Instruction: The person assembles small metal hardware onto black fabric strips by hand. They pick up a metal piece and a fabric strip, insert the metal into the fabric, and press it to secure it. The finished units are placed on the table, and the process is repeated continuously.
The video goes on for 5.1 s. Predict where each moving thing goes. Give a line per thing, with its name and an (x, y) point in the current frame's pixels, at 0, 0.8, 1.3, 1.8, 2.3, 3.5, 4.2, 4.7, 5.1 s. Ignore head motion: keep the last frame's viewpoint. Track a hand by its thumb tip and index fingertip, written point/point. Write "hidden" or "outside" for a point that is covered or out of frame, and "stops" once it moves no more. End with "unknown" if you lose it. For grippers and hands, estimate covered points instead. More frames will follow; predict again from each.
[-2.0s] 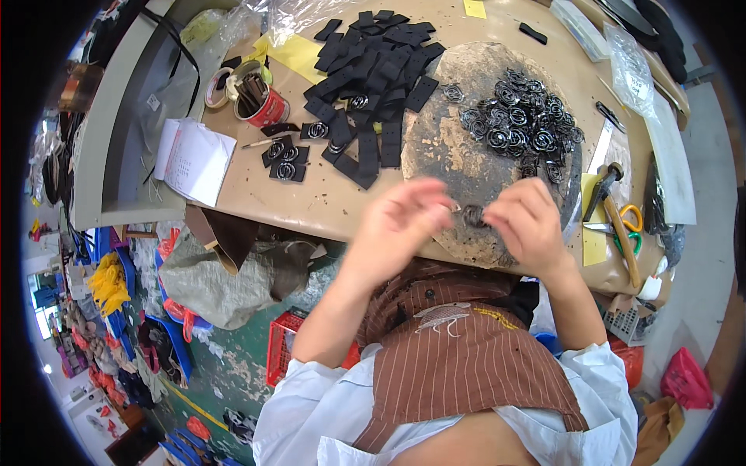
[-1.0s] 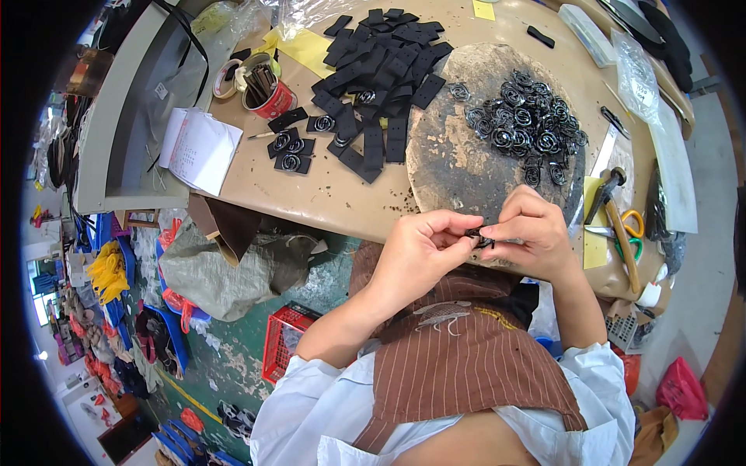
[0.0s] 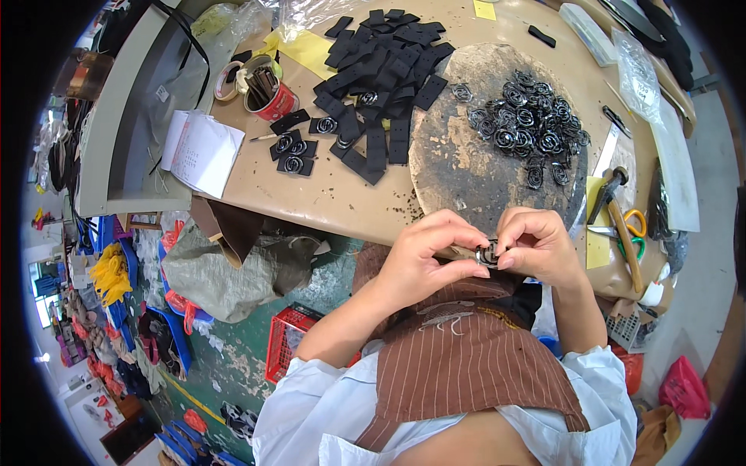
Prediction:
dark metal rose ornament: (488, 254) (517, 228) (490, 247) (492, 235) (487, 241) (496, 212) (487, 213) (292, 150) (288, 150)
black fabric strip: (375, 149) (374, 146) (464, 202) (489, 217) (488, 227) (496, 208) (489, 210) (290, 150) (291, 150)
dark metal rose ornament: (559, 175) (559, 175) (559, 175) (559, 175) (559, 175) (559, 175) (559, 175) (563, 173) (538, 177)
left hand: (481, 275)/(482, 246) (387, 156)/(366, 141) (456, 202)/(462, 182) (475, 236)/(482, 201) (475, 240)/(488, 215) (485, 213)/(488, 207) (476, 217)/(480, 201) (287, 156)/(282, 147) (455, 208)/(453, 181)
right hand: (497, 265)/(501, 255) (511, 238)/(515, 211) (499, 252)/(505, 236) (499, 243)/(502, 228) (495, 247)/(499, 235) (506, 216)/(503, 210) (501, 215)/(497, 206) (563, 182)/(568, 166) (547, 184)/(542, 170)

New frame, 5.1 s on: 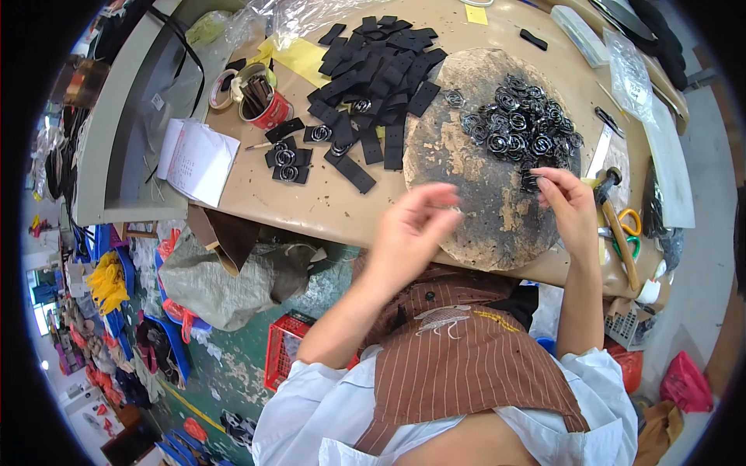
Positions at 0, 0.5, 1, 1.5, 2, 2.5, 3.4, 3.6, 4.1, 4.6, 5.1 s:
dark metal rose ornament: (530, 179) (471, 217) (479, 229) (471, 231) (466, 275) (463, 270) (485, 242) (481, 248) (482, 244) (477, 234) (473, 223)
black fabric strip: (342, 129) (342, 129) (342, 129) (342, 129) (342, 129) (342, 129) (467, 211) (478, 221) (479, 232) (482, 226) (474, 219)
left hand: (449, 213)/(446, 186) (473, 217)/(473, 205) (477, 234)/(474, 225) (474, 235)/(472, 226) (457, 276)/(444, 198) (427, 216)/(423, 190) (457, 220)/(459, 185) (463, 230)/(464, 193) (466, 236)/(477, 208) (468, 245)/(474, 213) (461, 233)/(457, 213)
right hand: (540, 187)/(534, 173) (489, 236)/(492, 216) (487, 245)/(499, 212) (482, 246)/(488, 235) (476, 289)/(460, 257) (481, 276)/(479, 260) (493, 248)/(496, 229) (492, 252)/(491, 240) (488, 253)/(494, 235) (485, 243)/(488, 200) (487, 230)/(483, 212)

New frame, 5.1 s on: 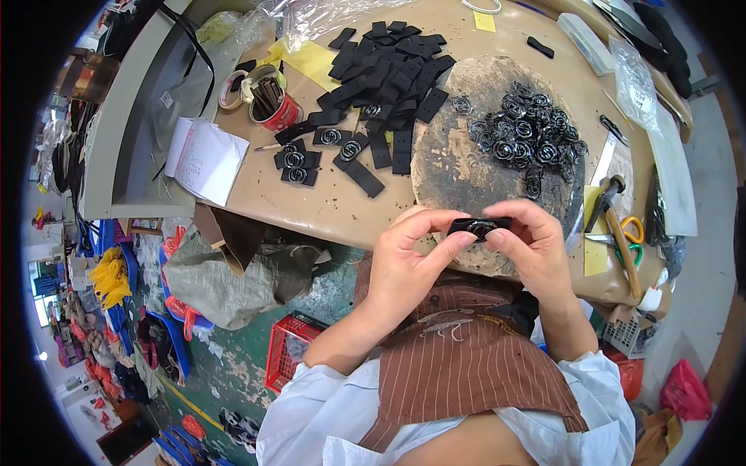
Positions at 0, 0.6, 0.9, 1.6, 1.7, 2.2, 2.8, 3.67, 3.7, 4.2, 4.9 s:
dark metal rose ornament: (479, 230) (481, 230) (474, 238) (460, 230) (440, 219) hidden hidden (298, 184) stops
black fabric strip: (480, 225) (479, 224) (473, 232) (456, 225) (431, 217) hidden hidden (299, 187) stops
dark metal rose ornament: hidden hidden hidden hidden hidden hidden hidden (533, 185) (533, 185) (540, 175) (484, 228)
pile of black fabric strips: (389, 73) (389, 73) (389, 73) (389, 73) (389, 73) (400, 62) (426, 84) (442, 100) stops
black strip with metal rose: (330, 136) (330, 136) (330, 136) (330, 136) (330, 136) (328, 135) (310, 150) stops
left hand: (467, 239)/(463, 219) (470, 241)/(469, 227) (465, 253)/(461, 232) (446, 228)/(445, 216) (418, 218)/(414, 208) (358, 168)/(330, 138) (360, 195)/(368, 167) (466, 213)/(469, 201) (466, 214)/(469, 201) (487, 239)/(491, 222) (472, 220)/(484, 207)
right hand: (493, 237)/(489, 218) (493, 228)/(488, 216) (489, 236)/(484, 224) (470, 232)/(471, 221) (450, 234)/(451, 212) (333, 110)/(326, 89) (423, 144)/(425, 131) (544, 152)/(541, 142) (547, 153)/(544, 143) (549, 170)/(551, 162) (498, 248)/(506, 229)

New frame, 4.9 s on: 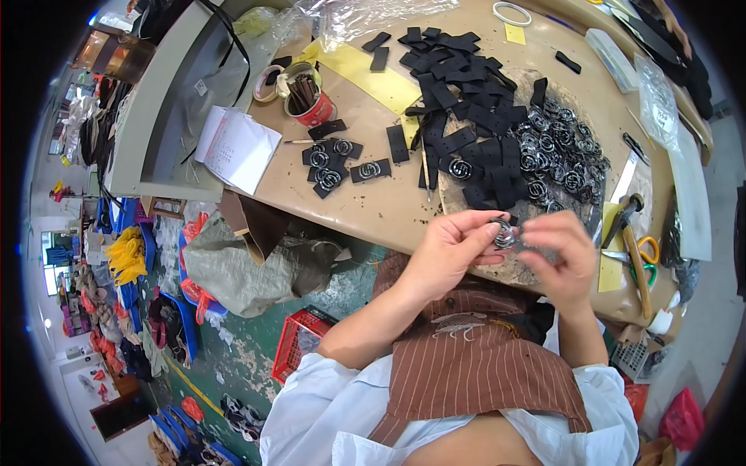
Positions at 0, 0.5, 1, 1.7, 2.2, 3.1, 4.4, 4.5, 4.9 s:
dark metal rose ornament: (504, 234) (487, 236) (488, 233) (481, 313) (522, 288) (530, 270) (513, 248) (513, 247) (517, 272)
black fabric strip: (500, 217) (500, 217) (500, 217) (500, 217) (500, 217) (518, 244) (512, 245) (511, 245) (514, 269)
left hand: (492, 226)/(505, 215) (473, 234)/(472, 228) (468, 242)/(475, 223) (471, 307)/(472, 244) (493, 261)/(502, 240) (507, 253)/(515, 224) (504, 262)/(503, 240) (505, 258)/(504, 238) (506, 277)/(507, 258)
right hand: (516, 255)/(524, 236) (492, 254)/(506, 225) (491, 257)/(497, 247) (494, 327)/(484, 306) (530, 304)/(535, 292) (530, 280)/(537, 265) (524, 255)/(525, 231) (521, 257)/(525, 234) (517, 279)/(526, 265)

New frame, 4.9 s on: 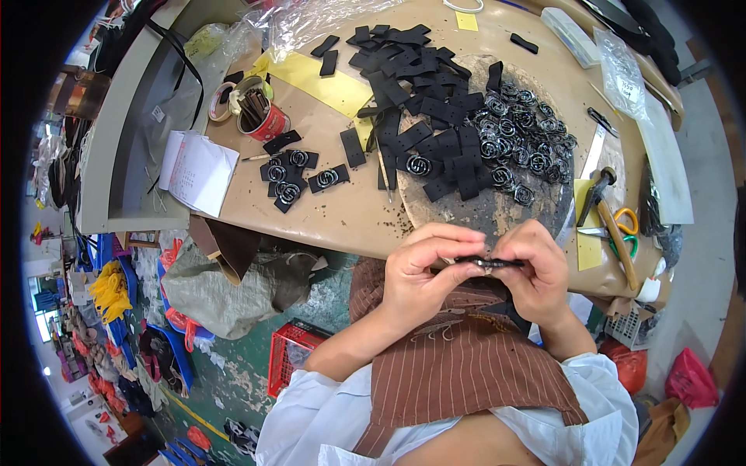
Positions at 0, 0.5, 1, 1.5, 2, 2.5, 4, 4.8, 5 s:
dark metal rose ornament: (487, 266) (470, 278) (362, 226) (288, 191) stops
black fabric strip: (485, 262) (470, 276) (286, 174) (291, 193) stops
dark metal rose ornament: (501, 178) (501, 178) (498, 174) (472, 224) (474, 241) (470, 280) (494, 251) (478, 251) (479, 254)
black fabric strip: (465, 179) (465, 179) (465, 179) (465, 179) (465, 179) (465, 179) (489, 224) (474, 242) (476, 246)
left hand: (478, 270)/(477, 251) (466, 290)/(469, 263) (308, 167)/(286, 154) (470, 226)/(476, 222) (476, 244)/(475, 238) (461, 277)/(460, 225) (476, 239)/(484, 204) (466, 247)/(481, 224) (463, 247)/(480, 228)
right hand: (490, 271)/(497, 256) (480, 283)/(489, 272) (503, 183)/(510, 163) (495, 243)/(498, 210) (481, 258)/(491, 245) (483, 292)/(467, 262) (502, 258)/(507, 242) (487, 261)/(485, 247) (487, 261)/(486, 244)

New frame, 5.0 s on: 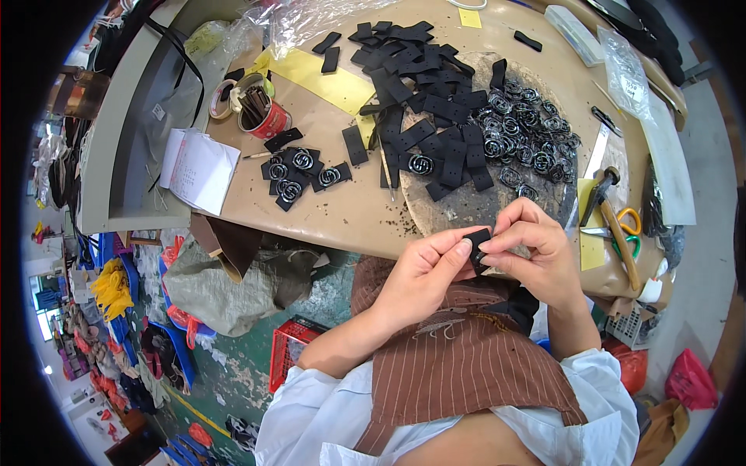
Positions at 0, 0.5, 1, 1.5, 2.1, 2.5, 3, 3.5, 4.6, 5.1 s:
dark metal rose ornament: (481, 255) (478, 241) (474, 246) (480, 239) (462, 264) (374, 206) (296, 157) stops
black fabric strip: (479, 247) (472, 239) (474, 243) (479, 234) (462, 261) (375, 205) (298, 158) stops
dark metal rose ornament: (526, 192) (526, 192) (526, 192) (526, 192) (526, 192) (523, 198) (520, 204) (476, 229) (473, 258) (467, 272)
left hand: (466, 247)/(482, 228) (472, 251)/(478, 222) (458, 252)/(464, 230) (468, 247)/(463, 226) (453, 269)/(451, 249) (374, 212)/(373, 204) (440, 214)/(435, 186) (475, 232)/(476, 230) (464, 254)/(455, 215) (464, 262)/(459, 234)
right hand: (489, 262)/(489, 245) (484, 250)/(484, 223) (482, 256)/(480, 238) (486, 247)/(488, 233) (467, 272)/(473, 259) (499, 223)/(506, 196) (529, 210)/(534, 198) (494, 232)/(494, 220) (492, 268)/(478, 238) (482, 278)/(477, 268)

